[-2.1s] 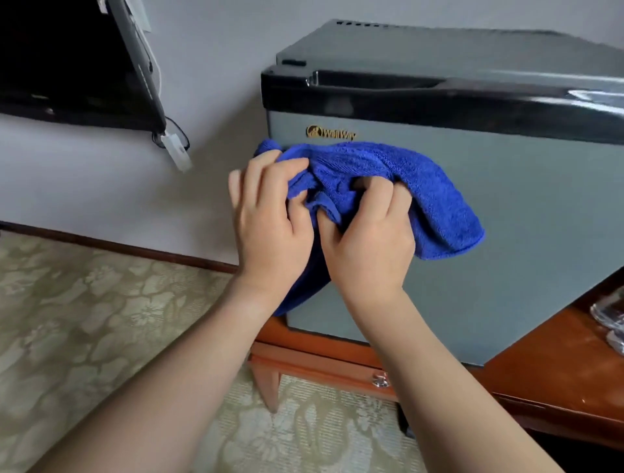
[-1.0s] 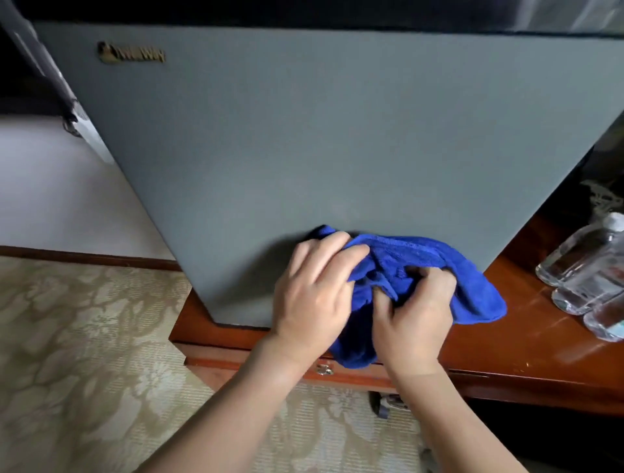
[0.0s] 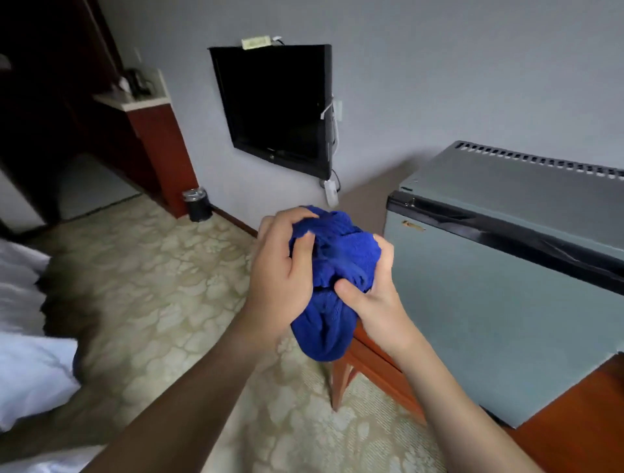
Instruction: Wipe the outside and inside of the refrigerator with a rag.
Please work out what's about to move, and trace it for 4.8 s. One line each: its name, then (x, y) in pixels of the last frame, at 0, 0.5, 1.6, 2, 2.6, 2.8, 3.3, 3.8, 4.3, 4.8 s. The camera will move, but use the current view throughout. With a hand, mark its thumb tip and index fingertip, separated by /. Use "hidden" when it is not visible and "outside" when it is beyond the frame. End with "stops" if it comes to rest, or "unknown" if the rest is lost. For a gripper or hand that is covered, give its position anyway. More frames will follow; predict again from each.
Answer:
blue rag: (331, 273) (58, 232) (174, 102) (270, 103) (357, 127) (388, 142) (432, 157) (423, 218) (409, 255) (436, 156)
left hand: (302, 231)/(319, 211) (11, 175)/(10, 172) (166, 72)/(168, 78) (273, 79)/(274, 85) (371, 100)/(383, 109) (404, 117)/(414, 126) (447, 137)/(460, 144) (428, 212)/(432, 212) (414, 250)/(420, 254) (450, 133)/(458, 136)
right hand: (330, 285)/(351, 244) (52, 197)/(65, 168) (177, 90)/(191, 84) (271, 95)/(289, 89) (360, 118)/(378, 114) (392, 138)/(403, 134) (433, 161)/(437, 146) (416, 227)/(422, 218) (405, 265)/(412, 253) (438, 152)/(450, 143)

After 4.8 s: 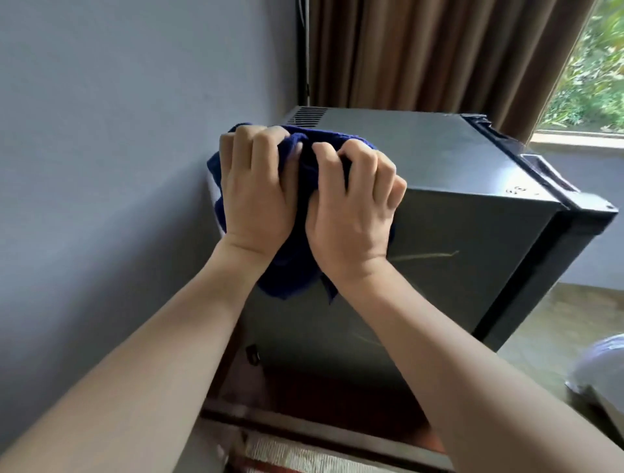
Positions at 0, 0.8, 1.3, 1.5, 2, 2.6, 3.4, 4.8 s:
blue rag: (300, 200) (329, 382) (442, 246) (447, 252) (391, 396) (537, 244) (427, 398) hidden
left hand: (284, 141)/(274, 142) (321, 386)/(322, 370) (442, 182)/(423, 180) (445, 193)/(424, 191) (387, 410)/(383, 389) (546, 198)/(545, 177) (419, 402)/(422, 388) unknown
right hand: (334, 178)/(326, 150) (343, 393)/(337, 369) (470, 224)/(484, 180) (471, 232)/(482, 193) (399, 410)/(404, 387) (575, 207)/(605, 173) (449, 413)/(451, 389) unknown

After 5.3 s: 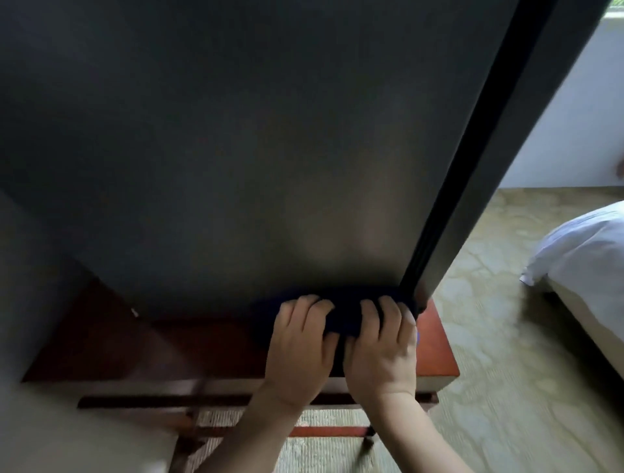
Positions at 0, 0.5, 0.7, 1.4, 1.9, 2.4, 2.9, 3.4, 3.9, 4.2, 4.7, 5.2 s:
blue rag: (341, 314) outside hidden hidden hidden outside outside outside outside outside outside outside
gray mini refrigerator door: (507, 137) (507, 137) (507, 137) (507, 137) (507, 137) (507, 137) (507, 137) (507, 137) (507, 137) (435, 73) (456, 40) outside
right hand: (354, 327)/(368, 300) outside unknown

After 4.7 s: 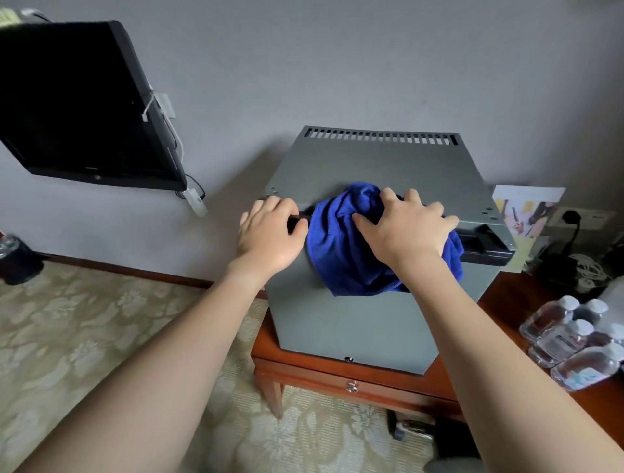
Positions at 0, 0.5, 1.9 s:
blue rag: (363, 244) (370, 315) hidden
gray mini refrigerator door: (359, 307) (359, 347) (476, 434)
left hand: (301, 218)/(296, 218) (283, 302)/(279, 313) unknown
right hand: (357, 214)/(385, 204) (355, 268)/(380, 244) unknown

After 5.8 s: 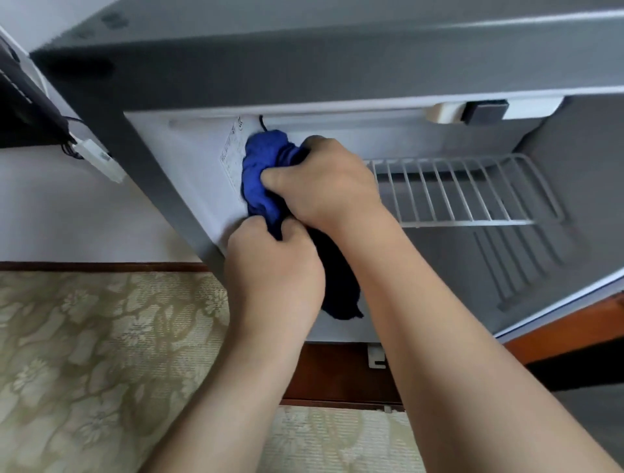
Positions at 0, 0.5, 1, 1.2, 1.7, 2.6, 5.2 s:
blue rag: (291, 210) (424, 160) (513, 240) (485, 309) (424, 288) (317, 266) (301, 277)
left hand: (279, 219)/(285, 243) (426, 193)/(437, 205) (521, 266)/(505, 276) (479, 321)/(464, 329) (408, 295)/(396, 264) (329, 248)/(334, 247) (320, 303)/(323, 296)
right hand: (271, 174)/(287, 168) (445, 142)/(463, 163) (530, 250)/(531, 256) (496, 336)/(514, 314) (421, 299)/(447, 285) (315, 277)/(322, 266) (296, 264)/(293, 263)

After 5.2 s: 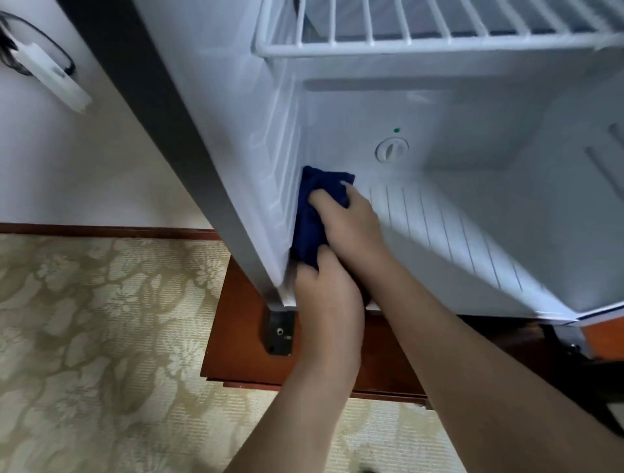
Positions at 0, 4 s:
blue rag: (317, 215) outside
left hand: (343, 255)/(347, 244) outside

